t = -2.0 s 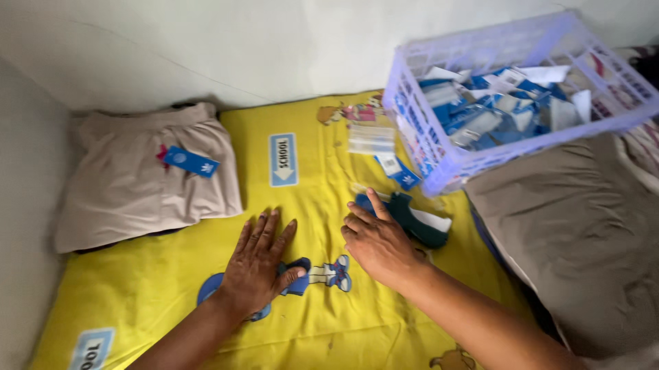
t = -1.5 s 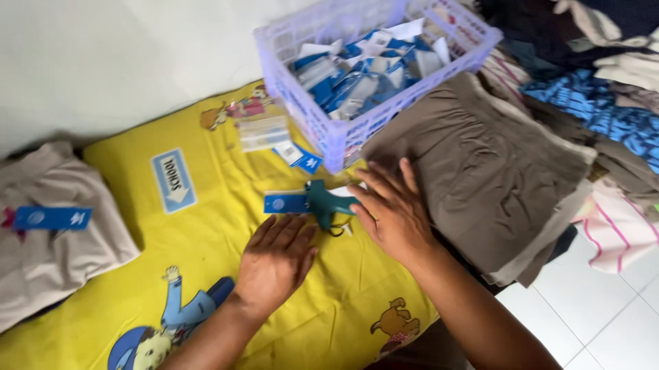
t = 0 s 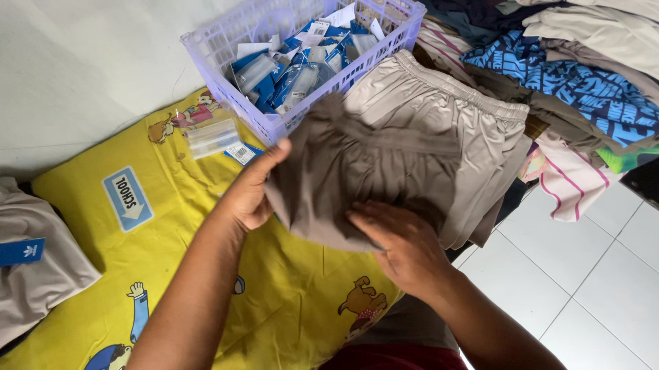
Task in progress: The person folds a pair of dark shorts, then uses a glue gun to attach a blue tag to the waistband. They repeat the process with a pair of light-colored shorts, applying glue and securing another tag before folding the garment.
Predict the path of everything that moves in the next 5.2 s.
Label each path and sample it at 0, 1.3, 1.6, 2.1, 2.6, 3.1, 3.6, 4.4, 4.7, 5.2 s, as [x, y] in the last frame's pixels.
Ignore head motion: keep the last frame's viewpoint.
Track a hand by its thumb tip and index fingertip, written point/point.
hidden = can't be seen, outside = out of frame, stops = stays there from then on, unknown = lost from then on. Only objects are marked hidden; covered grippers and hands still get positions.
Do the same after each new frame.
dark brown shorts: [360, 175] [354, 194] [302, 211] [168, 274] [171, 271] [166, 268] stops
left hand: [285, 143]/[299, 147] [302, 200]/[314, 182] [244, 248]/[251, 216] [112, 307]/[104, 285] [169, 260]/[151, 262] [147, 267]/[145, 257] [150, 269]/[136, 250] [160, 270]/[143, 243] [160, 273]/[145, 246] [157, 254]/[158, 244]
right hand: [366, 234]/[347, 212] [394, 183]/[404, 160] [338, 192]/[352, 175] [190, 225]/[166, 208] [169, 259]/[172, 244] [171, 260]/[161, 249] [155, 260]/[150, 255] [159, 251]/[155, 249] [168, 236]/[166, 234] [161, 240]/[159, 238]

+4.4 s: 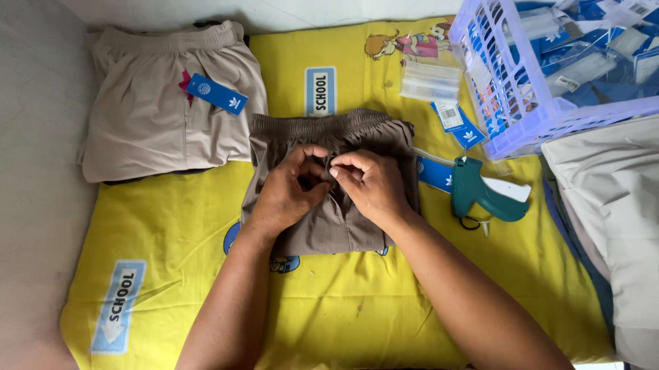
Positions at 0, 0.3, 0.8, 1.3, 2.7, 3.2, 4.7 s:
left hand: [328, 187]/[327, 154] [325, 189]/[325, 156] [331, 170]/[336, 161] [324, 170]/[334, 161] [324, 169]/[311, 157] [326, 165]/[330, 156] [334, 180]/[334, 175]
right hand: [335, 169]/[332, 164] [349, 159]/[347, 156] [342, 159]/[341, 157] [339, 164]/[336, 157] [339, 175]/[337, 170] [334, 178]/[336, 173] [336, 181]/[341, 178]

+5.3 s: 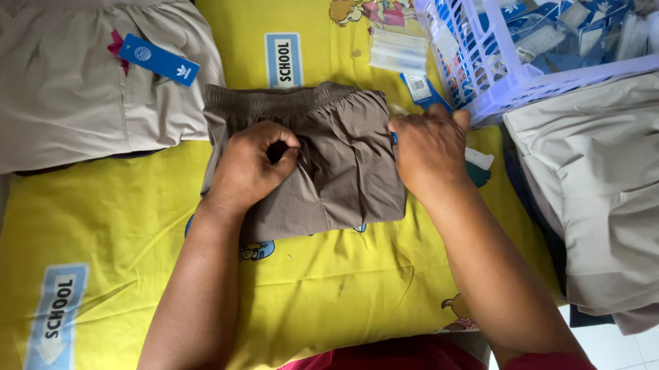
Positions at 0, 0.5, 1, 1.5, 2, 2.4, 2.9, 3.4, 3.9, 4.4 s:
blue Adidas hang tag: [394, 138] [403, 122] [339, 150] [316, 166] [312, 158] [315, 158] [317, 163] [313, 159] [315, 159] [320, 161]
left hand: [297, 149]/[296, 141] [294, 149]/[296, 145] [297, 149]/[297, 143] [293, 149]/[296, 146] [293, 148]/[298, 149] [294, 163]/[294, 125] [292, 157]/[292, 117] [292, 160]/[284, 113] [293, 154]/[293, 148] [286, 155]/[294, 133]
right hand: [400, 144]/[394, 133] [408, 120]/[406, 105] [342, 130]/[342, 119] [304, 164]/[305, 162] [307, 162]/[308, 162] [305, 160]/[300, 152] [311, 163]/[306, 161] [307, 162]/[302, 157] [310, 163]/[306, 154] [320, 169]/[315, 167]

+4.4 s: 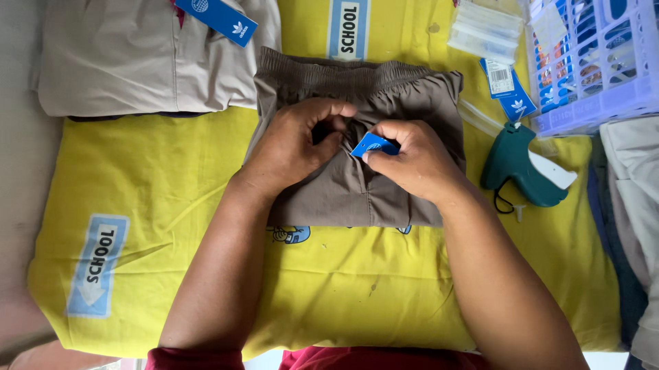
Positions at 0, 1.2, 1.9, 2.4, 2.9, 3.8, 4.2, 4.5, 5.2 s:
blue Adidas hang tag: [375, 148] [383, 145] [390, 137] [382, 131] [386, 131] [371, 138] [361, 141] [363, 142] [371, 151]
left hand: [339, 136]/[352, 113] [346, 138]/[334, 86] [339, 133]/[350, 110] [342, 130]/[357, 118] [350, 125]/[353, 119] [346, 122]/[348, 131] [348, 123]/[350, 130] [344, 139]/[350, 131] [345, 134]/[348, 121]
right hand: [371, 156]/[367, 152] [369, 148]/[370, 145] [374, 128]/[369, 131] [360, 137]/[369, 147] [365, 131]/[366, 136] [350, 155]/[357, 129] [347, 157]/[356, 140] [348, 161]/[353, 140] [360, 139]/[359, 136]

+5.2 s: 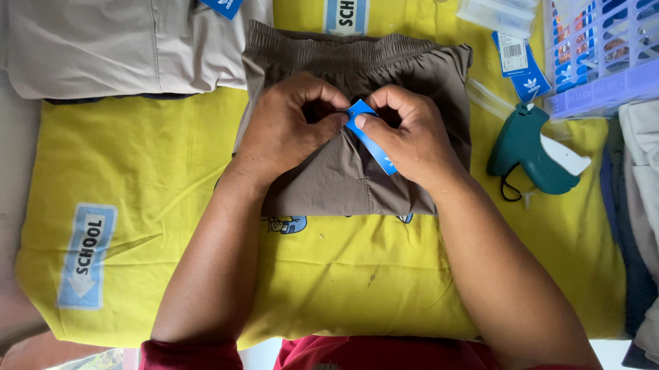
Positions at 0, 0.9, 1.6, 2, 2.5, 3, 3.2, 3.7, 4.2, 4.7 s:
blue Adidas hang tag: [371, 136] [380, 132] [377, 129] [366, 117] [360, 108] [360, 107] [362, 106] [364, 109] [374, 107] [377, 108]
teal tagging gun: [532, 150] [532, 150] [543, 141] [404, 155] [383, 150] [378, 148] [375, 146] [373, 147] [378, 147] [385, 150]
left hand: [343, 117]/[346, 102] [349, 109]/[355, 103] [345, 106]/[353, 100] [346, 106]/[354, 86] [344, 108]/[351, 92] [345, 106]/[354, 90] [346, 103]/[356, 90] [350, 114]/[359, 102] [352, 114]/[371, 105] [352, 115]/[374, 109]
right hand: [359, 123]/[359, 120] [421, 119]/[426, 94] [535, 172]/[576, 106] [408, 147]/[405, 108] [395, 141]/[388, 115] [395, 136]/[385, 111] [395, 132]/[384, 112] [397, 132]/[388, 119] [404, 128]/[394, 115] [397, 140]/[401, 125]

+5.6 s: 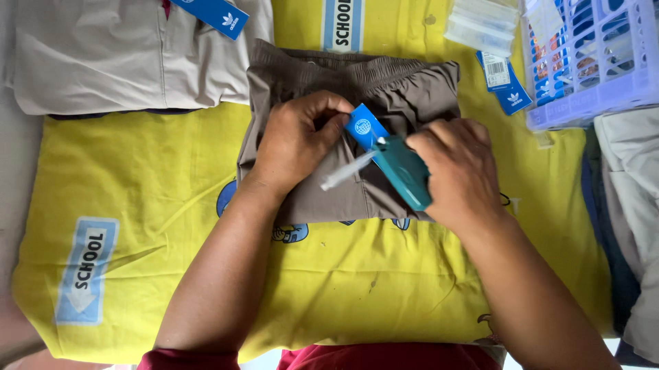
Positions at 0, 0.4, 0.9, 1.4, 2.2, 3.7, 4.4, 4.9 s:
blue Adidas hang tag: [368, 131] [379, 138] [372, 132] [367, 131] [363, 137] [359, 129] stops
teal tagging gun: [404, 172] [510, 120] [413, 171] [399, 169] [388, 181] [386, 166] [385, 163] [381, 163]
left hand: [348, 117]/[354, 105] [345, 120]/[353, 98] [360, 134]/[357, 103] [357, 128]/[366, 110] [347, 112]/[350, 111] [343, 120]/[348, 114] [348, 118]/[356, 113] [342, 121]/[346, 117]
right hand: [415, 162]/[408, 146] [506, 125]/[533, 108] [419, 150]/[412, 141] [403, 150]/[401, 144] [395, 149]/[392, 152] [415, 159]/[388, 140] [412, 159]/[386, 137] [405, 151]/[381, 138]

